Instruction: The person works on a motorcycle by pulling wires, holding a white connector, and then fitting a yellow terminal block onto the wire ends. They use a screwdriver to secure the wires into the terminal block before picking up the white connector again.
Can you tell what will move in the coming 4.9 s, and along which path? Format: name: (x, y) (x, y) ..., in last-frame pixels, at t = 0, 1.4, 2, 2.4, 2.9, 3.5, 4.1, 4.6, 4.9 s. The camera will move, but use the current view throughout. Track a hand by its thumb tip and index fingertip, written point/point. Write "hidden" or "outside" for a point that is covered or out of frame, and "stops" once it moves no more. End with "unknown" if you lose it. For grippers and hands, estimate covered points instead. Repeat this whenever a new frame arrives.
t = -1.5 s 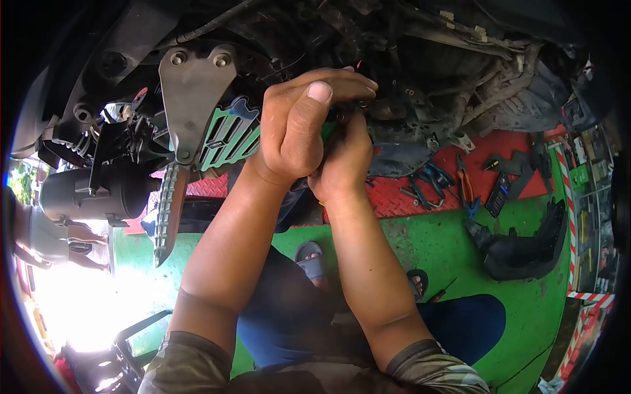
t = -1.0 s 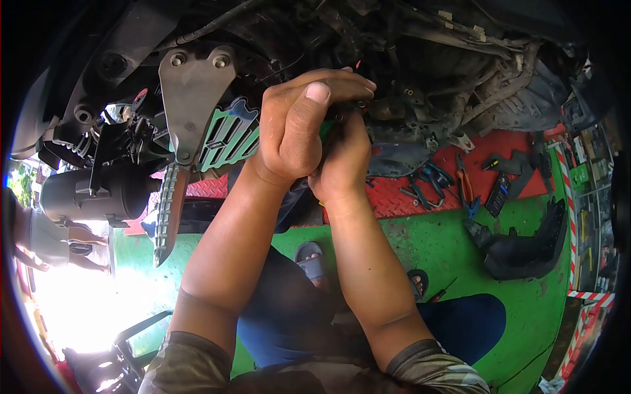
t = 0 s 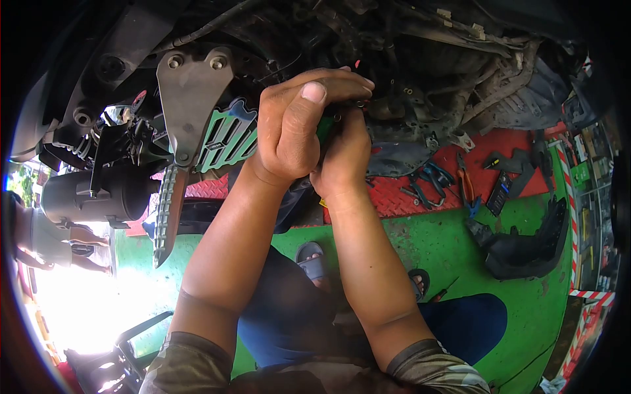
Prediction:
green lighter: (324, 128) (324, 132) (326, 140) (324, 134) (322, 127) (323, 132) (385, 164) (525, 160) (482, 178)
left hand: (317, 88)/(360, 91) (307, 85)/(359, 92) (311, 85)/(360, 91) (311, 85)/(358, 90) (308, 85)/(359, 89) (309, 83)/(359, 87) (246, 87)/(350, 66) (245, 289)/(251, 231) (241, 297)/(235, 260)
right hand: (355, 93)/(324, 87) (352, 98)/(319, 99) (349, 112)/(323, 118) (350, 102)/(320, 101) (342, 98)/(314, 84) (353, 97)/(321, 90) (423, 159)/(388, 153) (526, 165)/(529, 158) (487, 184)/(486, 180)

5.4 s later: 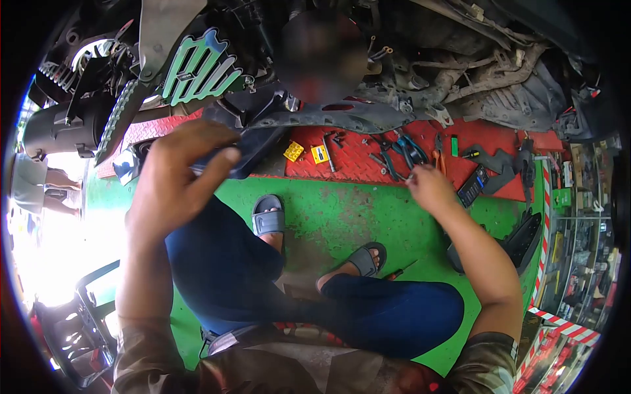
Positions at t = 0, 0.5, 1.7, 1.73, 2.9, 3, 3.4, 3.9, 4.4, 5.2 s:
white connector: hidden hidden hidden hidden (123, 209) (119, 230) (160, 294) (332, 253) (357, 216) (364, 173)
left hand: (227, 155)/(230, 140) (164, 206)/(163, 194) (127, 135)/(124, 134) (127, 134)/(124, 133) (134, 224)/(125, 219) (130, 245)/(120, 245) (173, 305)/(153, 324) (292, 278)/(263, 296) (312, 238)/(324, 189) (241, 111)/(184, 21)
right hand: (410, 183)/(416, 176) (342, 208)/(350, 194) (428, 232)/(433, 234) (430, 232)/(434, 234) (368, 219)/(376, 205) (327, 228)/(328, 206) (191, 337)/(121, 286) (337, 267)/(343, 217) (357, 236)/(369, 198) (367, 183)/(370, 167)

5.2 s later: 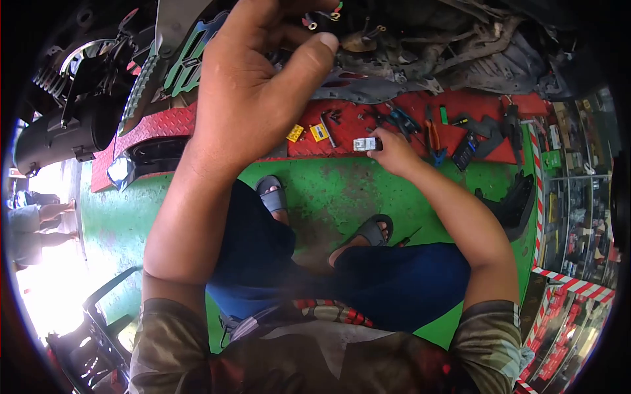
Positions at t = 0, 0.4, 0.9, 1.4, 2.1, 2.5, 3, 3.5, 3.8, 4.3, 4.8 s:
yellow terminal block: (295, 133) (295, 133) (294, 132) (293, 143) (384, 60) (356, 85) (348, 60) (365, 49) (360, 50) (351, 51) (341, 52)
black wire with ring terminal: (380, 30) (380, 30) (380, 30) (380, 30) (380, 30) (380, 30) (380, 30) (381, 32) (369, 33) (375, 30) (365, 30)
left hand: (313, 55)/outside (298, 30)/outside (288, 29)/outside (259, 20)/(264, 11) (300, 27)/(301, 39) (357, 79)/(357, 92) (346, 51)/(359, 56) (373, 47)/(380, 36) (356, 49)/(363, 42) (356, 50)/(359, 44) (344, 45)/(352, 46)
right hand: (370, 152)/(371, 137) (361, 147)/(368, 132) (290, 142)/(301, 121) (293, 154)/(300, 132) (371, 71)/(373, 46) (347, 103)/(354, 58) (389, 31)/(385, 19) (378, 29)/(377, 34) (372, 29)/(370, 34) (378, 33)/(371, 32) (365, 42)/(361, 36)

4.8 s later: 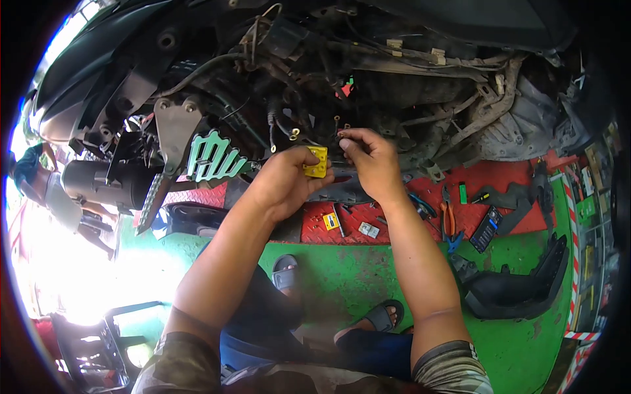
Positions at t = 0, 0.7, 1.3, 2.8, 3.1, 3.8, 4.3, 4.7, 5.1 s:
yellow terminal block: (315, 162) (312, 135) (323, 127) (311, 138) stops
black wire with ring terminal: (345, 130) (331, 140) (332, 137) (328, 146) stops
left hand: (315, 156)/(327, 153) (312, 149)/(314, 137) (315, 139)/(310, 124) (312, 144)/(308, 138) (315, 146)/(309, 136) (315, 143)/(310, 136) (315, 147)/(301, 135) (314, 157)/(301, 131) (314, 150)/(305, 133)
right hand: (344, 144)/(342, 136) (335, 147)/(334, 138) (330, 144)/(339, 131) (334, 149)/(334, 137) (331, 151)/(330, 139) (328, 150)/(329, 138) (324, 158)/(324, 122) stops

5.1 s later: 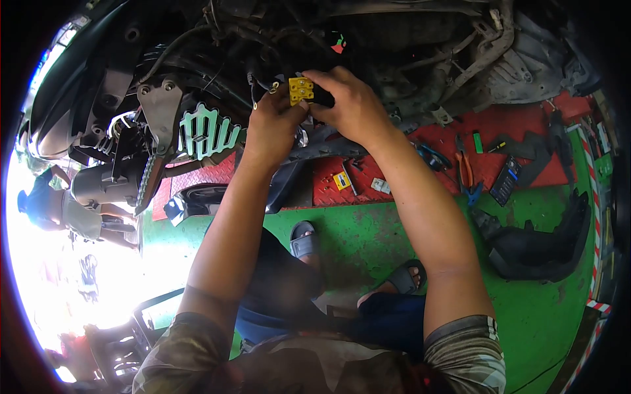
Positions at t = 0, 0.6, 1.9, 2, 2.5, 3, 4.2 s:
yellow terminal block: (301, 91) (301, 87) (301, 113) (301, 114) (299, 114) (296, 101) (299, 97)
left hand: (303, 104)/(293, 90) (299, 96)/(299, 87) (291, 102)/(295, 95) (293, 101)/(297, 92) (297, 94)/(302, 94) (302, 118)/(299, 84) (297, 113)/(285, 81)
right hand: (314, 108)/(309, 72) (323, 104)/(318, 87) (325, 99)/(323, 89) stops

